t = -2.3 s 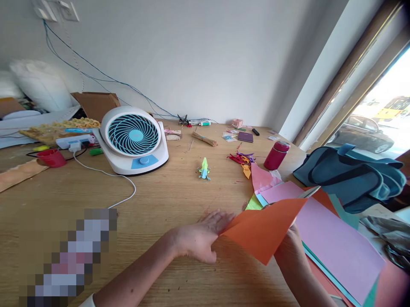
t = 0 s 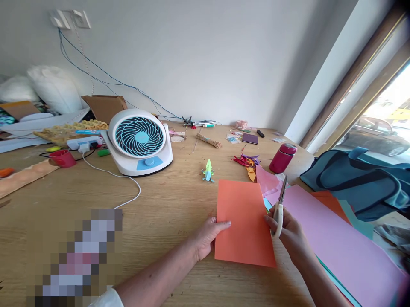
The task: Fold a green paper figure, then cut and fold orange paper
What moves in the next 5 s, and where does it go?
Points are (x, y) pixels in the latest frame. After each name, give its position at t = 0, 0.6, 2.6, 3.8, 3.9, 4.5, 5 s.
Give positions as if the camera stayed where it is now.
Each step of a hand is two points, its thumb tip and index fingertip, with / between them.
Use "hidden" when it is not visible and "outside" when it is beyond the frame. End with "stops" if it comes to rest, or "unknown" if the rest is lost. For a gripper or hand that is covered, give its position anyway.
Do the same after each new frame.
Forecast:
orange paper sheet: (243, 222) (243, 229) (239, 231) (240, 228) (239, 228) (236, 220) (199, 180)
white-handled scissors: (280, 209) (280, 210) hidden (272, 215) (273, 214) (292, 211) (258, 241)
left hand: (236, 224)/(238, 219) (235, 223)/(237, 217) (237, 226)/(236, 221) (234, 225)/(235, 224) (233, 225)/(234, 226) (229, 218)/(227, 227) (196, 181)/(195, 181)

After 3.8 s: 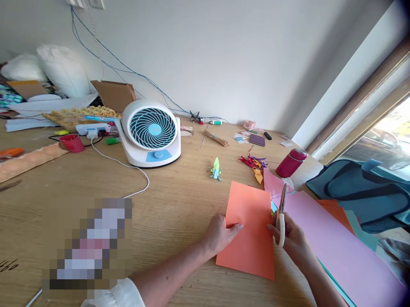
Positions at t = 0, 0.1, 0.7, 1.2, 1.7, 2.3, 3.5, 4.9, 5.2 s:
orange paper sheet: (248, 229) (247, 228) (245, 220) (211, 177) (211, 179) (213, 180) (217, 183) (220, 185) (221, 185)
white-handled scissors: (281, 218) (282, 218) (304, 217) (270, 243) (265, 251) (266, 249) (266, 245) stops
left hand: (243, 225)/(243, 224) (243, 225)/(242, 225) (238, 218)/(236, 226) (209, 179)/(206, 178) (208, 179)/(204, 178) (209, 180)/(206, 178) (212, 182)/(210, 179) (216, 184)/(215, 181) (217, 184)/(216, 181)
right hand: (266, 226)/(273, 224) (266, 225)/(273, 224) (290, 217)/(287, 219) (274, 240)/(256, 251) (271, 248)/(250, 266) (272, 245)/(251, 264) (270, 241)/(252, 254) (270, 239)/(255, 258) (270, 239)/(254, 258)

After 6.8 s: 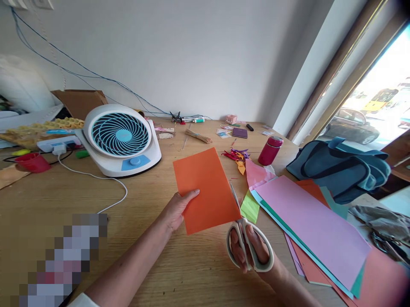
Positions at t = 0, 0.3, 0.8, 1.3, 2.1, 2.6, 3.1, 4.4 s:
right hand: (247, 224)/(234, 243) (247, 224)/(234, 243) (248, 224)/(235, 243) (251, 222)/(234, 239) (249, 220)/(232, 238) (251, 221)/(231, 239) (250, 220)/(232, 237) (256, 224)/(232, 238)

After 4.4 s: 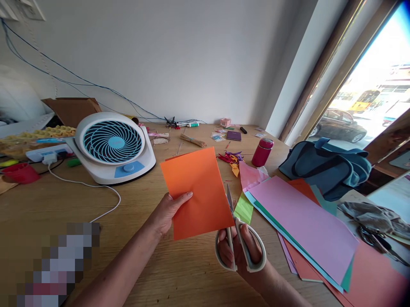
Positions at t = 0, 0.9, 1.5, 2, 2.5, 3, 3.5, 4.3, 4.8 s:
orange paper sheet: (199, 194) (199, 198) (203, 202) (204, 202) (204, 201) (191, 188) (190, 191) (217, 217) (177, 189)
orange paper sheet: hidden hidden hidden hidden hidden hidden hidden (195, 193) (211, 256)
white-handled scissors: (237, 234) (239, 229) (240, 229) (241, 229) (246, 223) (252, 209) (277, 200) (286, 214) (286, 214)
left hand: (194, 192)/(194, 186) (192, 193)/(194, 187) (197, 197)/(197, 191) (198, 198)/(199, 192) (198, 199)/(199, 193) (188, 187)/(187, 181) (184, 186)/(183, 179) (215, 216)/(213, 212) (167, 174)/(166, 177)
right hand: (247, 225)/(223, 240) (247, 219)/(225, 238) (242, 221)/(234, 243) (232, 230)/(230, 237) (242, 221)/(228, 228) (249, 210)/(244, 215) (276, 208)/(282, 214) (236, 216)/(236, 217) (229, 233)/(225, 220)

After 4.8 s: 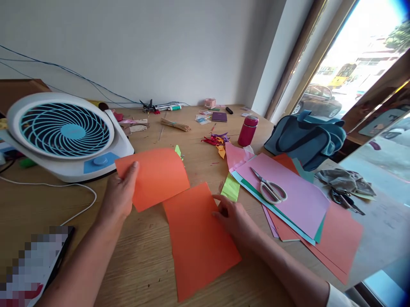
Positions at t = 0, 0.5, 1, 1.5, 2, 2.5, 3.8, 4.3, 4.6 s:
orange paper sheet: (156, 177) (163, 179) (162, 179) (161, 178) (164, 181) (170, 231) (183, 224) (189, 237) (199, 253)
orange paper sheet: (200, 237) (205, 237) (205, 237) (205, 237) (229, 206) (242, 218) (236, 212) stops
lime green paper scrap: (231, 188) (228, 186) (221, 176) (226, 175) hidden hidden hidden hidden hidden
left hand: (140, 163)/(142, 166) (145, 163)/(146, 164) (140, 161)/(144, 164) (133, 159)/(139, 165) (136, 160)/(142, 165) (162, 208)/(172, 209) (150, 223)/(167, 210) (162, 239)/(185, 230) (180, 260)/(200, 248)
right hand: (216, 213)/(211, 202) (234, 195)/(228, 183) (220, 189)/(219, 182) (220, 196)/(218, 187) (225, 228)/(222, 206) (243, 231)/(238, 209) (208, 208)/(204, 202) (208, 210)/(203, 210) (209, 207)/(203, 207)

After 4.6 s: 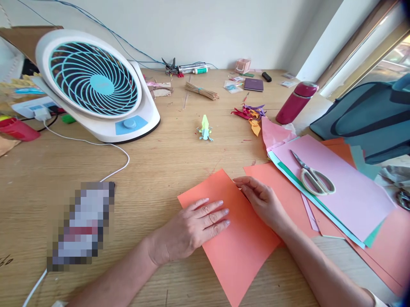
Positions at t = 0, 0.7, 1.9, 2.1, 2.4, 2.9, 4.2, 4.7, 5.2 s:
orange paper sheet: (231, 229) (221, 218) (214, 201) (213, 199) (207, 193) (204, 204) (206, 199) (207, 197) (211, 201)
left hand: (212, 231)/(232, 224) (201, 213)/(213, 197) (206, 225)/(219, 224) (201, 220)/(213, 224) (188, 215)/(197, 214) unknown
right hand: (243, 186)/(235, 184) (241, 197)/(236, 194) (227, 223)/(225, 227) (228, 222)/(222, 222) (233, 211)/(226, 208) (230, 223)/(230, 228) (229, 221)/(229, 213) (240, 215)/(237, 218) (242, 222)/(242, 227)

